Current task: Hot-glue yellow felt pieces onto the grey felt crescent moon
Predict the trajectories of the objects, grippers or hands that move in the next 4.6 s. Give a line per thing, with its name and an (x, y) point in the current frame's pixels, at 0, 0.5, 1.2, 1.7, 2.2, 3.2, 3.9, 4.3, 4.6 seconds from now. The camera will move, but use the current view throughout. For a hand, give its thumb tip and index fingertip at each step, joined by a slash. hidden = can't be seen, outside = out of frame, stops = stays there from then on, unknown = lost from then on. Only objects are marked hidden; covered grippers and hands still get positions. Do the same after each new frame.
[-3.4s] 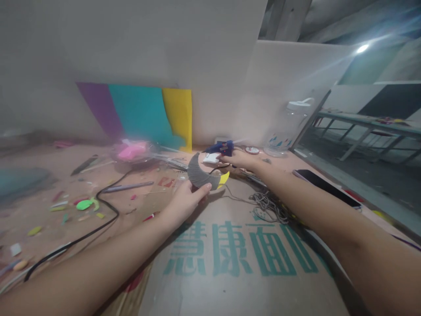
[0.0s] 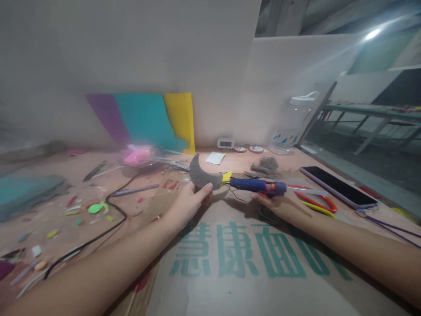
blue hot glue gun: hidden hidden (259, 181) (277, 151) (232, 144) (233, 152) stops

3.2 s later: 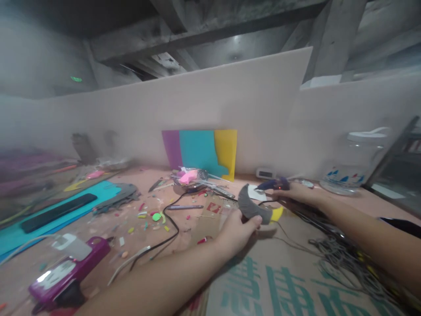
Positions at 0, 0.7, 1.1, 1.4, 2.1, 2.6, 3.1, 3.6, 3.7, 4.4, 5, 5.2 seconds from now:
grey and yellow crescent moon: (252, 209) (248, 207) (250, 211) (252, 213) (257, 219) (253, 213) (258, 214) (259, 216) (259, 216) (259, 216) (259, 218) (257, 214)
left hand: (260, 217)/(258, 223) (262, 216)/(254, 221) (260, 221)/(254, 231) (262, 225)/(256, 234) (266, 231)/(260, 239) (262, 225)/(259, 229) (269, 224)/(259, 234) (272, 227)/(260, 237) (271, 227)/(259, 237) (271, 228)/(259, 237) (270, 229)/(259, 239) (270, 225)/(259, 235)
right hand: (271, 190)/(276, 192) (275, 223)/(267, 213) (283, 225)/(284, 229) (284, 222)/(284, 226) (282, 227)/(276, 224) (288, 223)/(293, 232) (288, 224)/(294, 234) (283, 230)/(276, 233) (283, 230)/(276, 234) (282, 234)/(284, 238) (280, 233)/(281, 234) (288, 220)/(288, 222)

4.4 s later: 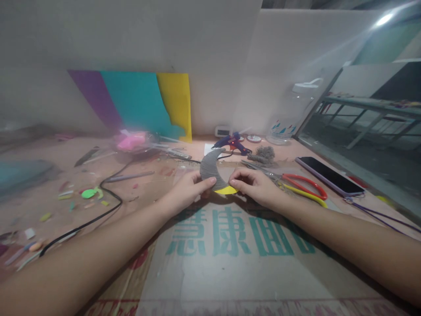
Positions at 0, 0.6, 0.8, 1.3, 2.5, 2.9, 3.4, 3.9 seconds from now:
grey and yellow crescent moon: (209, 171) (210, 172) (208, 170) (209, 166) (213, 163) (211, 163) (206, 162) (203, 164)
left hand: (219, 179)/(209, 189) (219, 180)/(210, 191) (218, 177)/(210, 187) (212, 166)/(210, 181) (212, 171)/(211, 174) (212, 170)/(208, 175) (215, 173)/(211, 170) (209, 170)/(206, 175)
right hand: (229, 183)/(231, 186) (228, 182)/(229, 183) (236, 170)/(236, 171) (229, 180)/(233, 188) (228, 183)/(232, 191) (228, 181)/(233, 190) (229, 183)/(231, 186) (226, 192)/(232, 192)

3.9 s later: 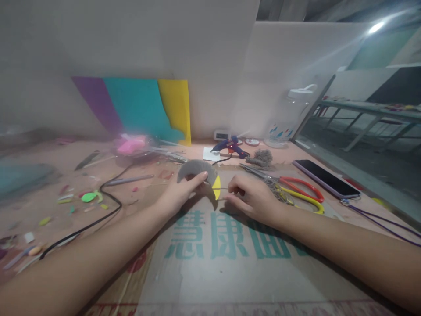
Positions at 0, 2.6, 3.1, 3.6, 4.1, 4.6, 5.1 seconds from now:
grey and yellow crescent moon: (201, 168) (194, 140) (196, 162) (196, 165) (195, 164) stops
blue hot glue gun: (228, 145) (228, 145) (228, 145) (228, 145) (227, 144) (234, 138) (247, 165)
left hand: (207, 173)/(205, 178) (200, 150)/(200, 160) (203, 170)/(193, 180) (207, 173)/(202, 183) (203, 169)/(199, 182) stops
right hand: (224, 195)/(230, 195) (267, 155)/(257, 154) (334, 215)/(322, 248) (290, 163)/(275, 161) (239, 152)/(239, 145) (235, 149)/(236, 148) (235, 175)/(234, 180)

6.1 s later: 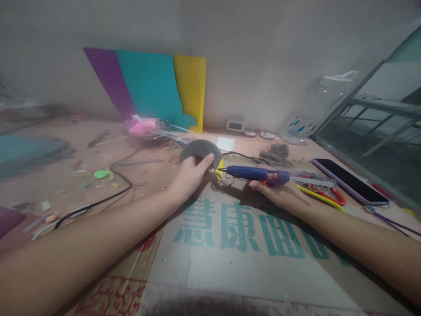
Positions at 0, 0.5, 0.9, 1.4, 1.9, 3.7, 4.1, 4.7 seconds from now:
blue hot glue gun: (258, 175) (257, 175) (256, 175) (256, 175) (256, 176) (263, 171) (264, 166) (263, 166)
right hand: (246, 181)/(250, 183) (245, 181)/(250, 183) (243, 182)/(249, 184) (243, 181)/(248, 183) (243, 181)/(250, 184) (251, 172)/(247, 175) (256, 168)/(256, 177) (253, 171)/(254, 175)

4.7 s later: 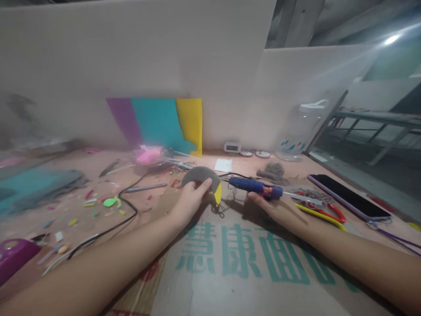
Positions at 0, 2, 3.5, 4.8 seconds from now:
blue hot glue gun: (256, 187) (230, 155) stops
right hand: (248, 192)/(250, 195) (240, 162)/(238, 157) (221, 200)/(227, 203) unknown

